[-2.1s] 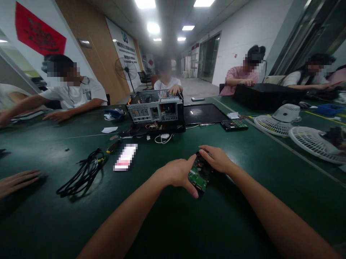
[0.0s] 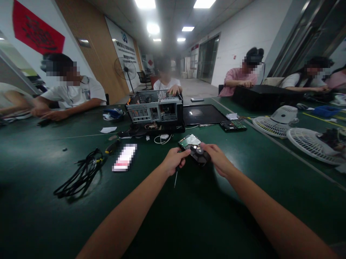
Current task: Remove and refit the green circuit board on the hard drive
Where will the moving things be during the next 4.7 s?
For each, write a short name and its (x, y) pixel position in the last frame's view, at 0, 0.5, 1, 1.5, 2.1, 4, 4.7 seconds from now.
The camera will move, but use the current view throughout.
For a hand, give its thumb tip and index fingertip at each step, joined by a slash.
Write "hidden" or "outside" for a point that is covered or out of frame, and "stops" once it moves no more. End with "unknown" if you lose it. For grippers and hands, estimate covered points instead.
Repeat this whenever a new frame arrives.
black hard drive: (195, 150) (197, 148) (219, 134) (259, 138) hidden (185, 174) (188, 168)
green circuit board: (190, 142) (191, 138) (213, 125) (253, 131) (232, 136) (232, 136) hidden
small screwdriver: (177, 171) (174, 169) (171, 171) (172, 175) (171, 175) hidden (162, 181)
left hand: (191, 149)/(189, 152) (187, 146)/(186, 148) (189, 153)/(188, 154) (192, 163)/(193, 163) (190, 162)/(190, 159) unknown
right hand: (202, 147)/(201, 146) (211, 140)/(191, 146) (229, 128)/(216, 128) (267, 131)/(258, 132) unknown

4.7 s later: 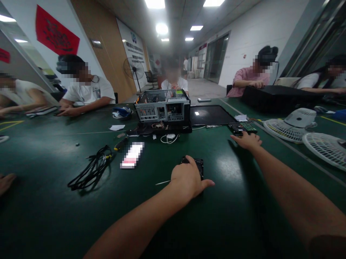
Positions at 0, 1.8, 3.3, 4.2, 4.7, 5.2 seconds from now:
black hard drive: (194, 169) (194, 169) (191, 167) (186, 173) stops
green circuit board: hidden (258, 136) (240, 134) (192, 150) (198, 160) (196, 163)
small screwdriver: (169, 181) (167, 178) (153, 168) hidden hidden hidden
left hand: (215, 183)/(190, 155) (201, 184)/(193, 162) (184, 183)/(186, 155) (200, 153)/(196, 152) (196, 162)/(196, 158) (191, 166)/(191, 164)
right hand: (231, 134)/(243, 133) (265, 139)/(261, 134) (242, 137)/(245, 130) (199, 163)/(196, 155) (204, 157)/(203, 155) (200, 159)/(200, 151)

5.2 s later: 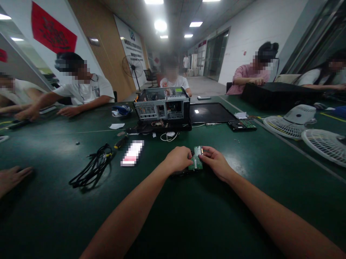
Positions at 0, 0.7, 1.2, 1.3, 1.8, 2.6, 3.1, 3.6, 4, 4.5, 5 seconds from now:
black hard drive: (187, 168) (187, 168) (187, 168) (187, 168) (190, 166) (191, 167) (195, 171) stops
green circuit board: (196, 159) (194, 160) (193, 162) (193, 162) (196, 162) (195, 164) (201, 170) stops
left hand: (191, 162)/(191, 160) (189, 165)/(188, 162) (190, 164)/(189, 158) (190, 166)/(191, 160) (196, 171)/(192, 164) (193, 177)/(194, 156) (196, 184)/(203, 165) stops
right hand: (200, 155)/(199, 148) (198, 159)/(198, 147) (198, 159)/(198, 153) (197, 160)/(197, 153) (217, 149)/(216, 144) (240, 145)/(240, 146) (209, 157)/(209, 156) (203, 159)/(202, 158) (206, 157)/(205, 157) (203, 158)/(203, 158) (207, 154)/(206, 154)

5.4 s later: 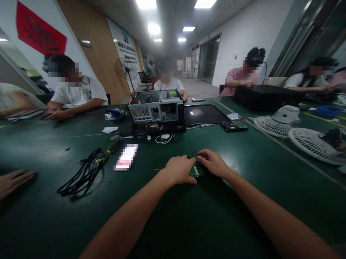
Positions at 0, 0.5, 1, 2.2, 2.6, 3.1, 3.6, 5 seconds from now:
black hard drive: (190, 170) (186, 171) (185, 173) (182, 174) (182, 174) (182, 176) (187, 171) (189, 167)
green circuit board: (197, 169) (194, 167) (194, 169) (190, 166) (191, 166) (189, 161) (190, 157) (189, 154)
small screwdriver: (160, 169) (150, 169) (174, 137) (177, 140) (176, 142) (176, 144) (174, 139) (176, 140)
left hand: (197, 183)/(195, 162) (194, 176)/(187, 160) (177, 137)/(178, 129) (181, 140)/(183, 130) (182, 141)/(184, 131) (186, 140)/(187, 134) (179, 138)/(182, 133) (177, 136)/(182, 130)
right hand: (198, 157)/(198, 155) (196, 166)/(195, 154) (196, 166)/(193, 160) (194, 164)/(188, 163) (194, 164)/(189, 164) (179, 204)/(188, 163) (191, 194)/(189, 159) (173, 179)/(191, 156)

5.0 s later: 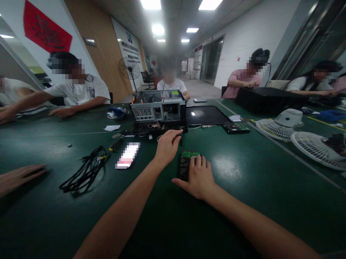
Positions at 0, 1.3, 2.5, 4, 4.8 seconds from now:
black hard drive: (189, 168) (194, 162) stops
left hand: (179, 136)/(184, 130) (181, 138)/(184, 133) (182, 139)/(185, 133) (187, 142)/(183, 136) (186, 139)/(183, 137)
right hand: (174, 179)/(192, 157) (193, 174)/(193, 154) (193, 173)/(193, 154) (193, 174)/(192, 154) (193, 173)/(195, 149)

